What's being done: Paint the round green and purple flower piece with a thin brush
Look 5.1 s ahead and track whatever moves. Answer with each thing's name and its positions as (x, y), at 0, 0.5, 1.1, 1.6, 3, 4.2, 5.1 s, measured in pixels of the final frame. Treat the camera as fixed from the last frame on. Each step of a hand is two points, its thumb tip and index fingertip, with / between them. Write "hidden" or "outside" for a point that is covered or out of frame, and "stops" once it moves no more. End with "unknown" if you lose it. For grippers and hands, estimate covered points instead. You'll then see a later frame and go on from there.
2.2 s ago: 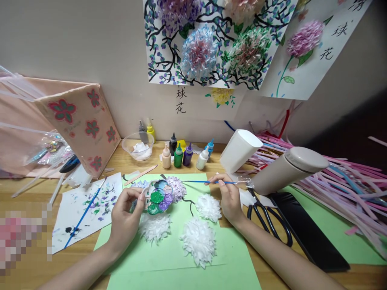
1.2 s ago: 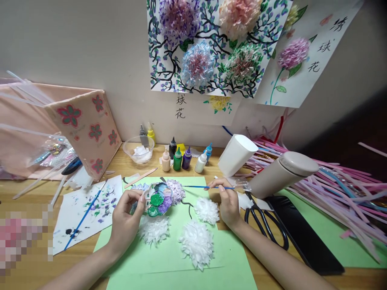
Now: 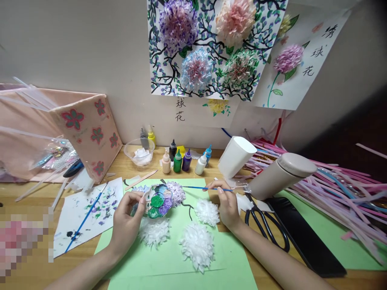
thin blue paintbrush: (207, 188) (208, 188) (207, 188) (206, 188) (206, 217) (204, 213) (204, 208)
right hand: (219, 188)/(210, 190) (219, 187)/(210, 190) (219, 187)/(208, 188) (217, 187)/(208, 189) (215, 222)/(201, 223) (211, 214)/(198, 217) (213, 211)/(199, 214)

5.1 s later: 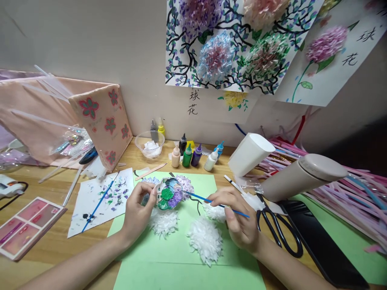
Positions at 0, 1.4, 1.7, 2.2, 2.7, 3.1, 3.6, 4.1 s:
thin blue paintbrush: (216, 204) (212, 179) (213, 178) (213, 179) (215, 179) (229, 197) (212, 214) (210, 215)
right hand: (226, 207)/(211, 209) (221, 178)/(214, 180) (222, 177)/(214, 178) (222, 179)/(212, 179) (224, 180)/(215, 181) (243, 196)/(229, 201) (221, 220)/(207, 220) (220, 221)/(206, 221)

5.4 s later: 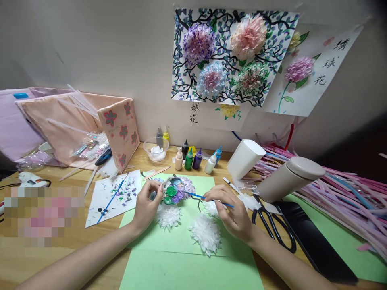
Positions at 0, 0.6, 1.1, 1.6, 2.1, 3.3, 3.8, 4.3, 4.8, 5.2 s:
small round paint palette: (174, 191) (174, 189) (173, 189) (173, 190) (173, 189) (173, 188) (174, 188) (170, 185) (150, 211) (150, 212)
thin blue paintbrush: (209, 200) (209, 197) (225, 184) (218, 181) (218, 180) (220, 183) (220, 184) (226, 182) (205, 203) (171, 222)
left hand: (163, 187)/(160, 191) (163, 187)/(161, 191) (163, 186)/(160, 191) (162, 185)/(159, 190) (162, 185)/(159, 190) (162, 186)/(159, 190) (162, 185)/(159, 189) (157, 181)/(154, 186) (136, 206)/(134, 211) (137, 209)/(134, 213)
right hand: (216, 201)/(207, 202) (218, 199)/(207, 201) (234, 181)/(224, 187) (229, 174)/(222, 180) (230, 176)/(222, 181) (232, 177)/(223, 184) (230, 179)/(222, 187) (240, 181)/(230, 185) (221, 195)/(211, 203) (175, 221)/(169, 228)

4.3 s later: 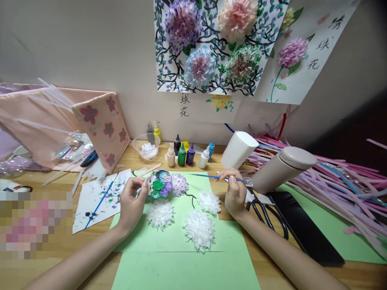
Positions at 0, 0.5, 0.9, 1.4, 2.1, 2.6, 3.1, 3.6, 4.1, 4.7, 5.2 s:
small round paint palette: (160, 184) (139, 213) (138, 214) (138, 211) (140, 210) (140, 210) (141, 210) (141, 209) (140, 211) stops
thin blue paintbrush: (218, 177) (194, 202) (155, 227) (157, 216) (183, 186) (181, 189) (180, 186) (185, 186) (163, 213) (166, 210) (165, 208)
left hand: (146, 181)/(143, 186) (123, 209)/(121, 214) (124, 212)/(122, 217) (124, 209)/(122, 215) (125, 208)/(123, 213) (125, 208)/(122, 213) (125, 208)/(121, 213) stops
right hand: (232, 175)/(222, 180) (210, 192)/(200, 201) (159, 226)/(154, 233) (160, 218)/(155, 223) (186, 178)/(184, 188) (180, 185)/(178, 191) (181, 184)/(178, 189) (189, 180)/(184, 189) (165, 217)/(159, 219) (168, 211)/(161, 215) (170, 209)/(163, 212)

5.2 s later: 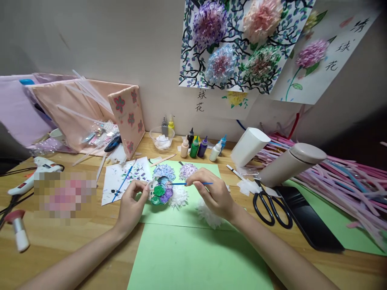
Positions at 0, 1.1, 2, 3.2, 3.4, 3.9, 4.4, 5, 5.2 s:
thin blue paintbrush: (190, 184) (201, 171) (200, 172) (190, 182) (190, 183) (193, 182) (196, 180) (194, 181) (196, 178)
right hand: (195, 183)/(187, 187) (205, 167)/(199, 174) (202, 169)/(197, 174) (197, 183)/(187, 184) (197, 183)/(187, 186) (203, 181)/(192, 184) (203, 172)/(195, 180) (201, 171)/(192, 179) (205, 167)/(196, 176)

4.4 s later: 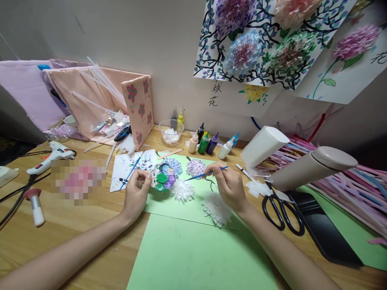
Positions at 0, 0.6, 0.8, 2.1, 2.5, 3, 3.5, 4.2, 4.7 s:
thin blue paintbrush: (206, 175) (203, 176) (206, 174) (198, 180) (211, 175) (201, 179) (208, 174) (200, 179) (200, 180)
right hand: (215, 167)/(205, 175) (212, 166)/(202, 174) (217, 162)/(206, 171) (205, 177)/(195, 181) (221, 166)/(207, 175) (208, 171)/(199, 179) (216, 166)/(206, 174) (206, 178)/(197, 182) (206, 179)/(195, 183)

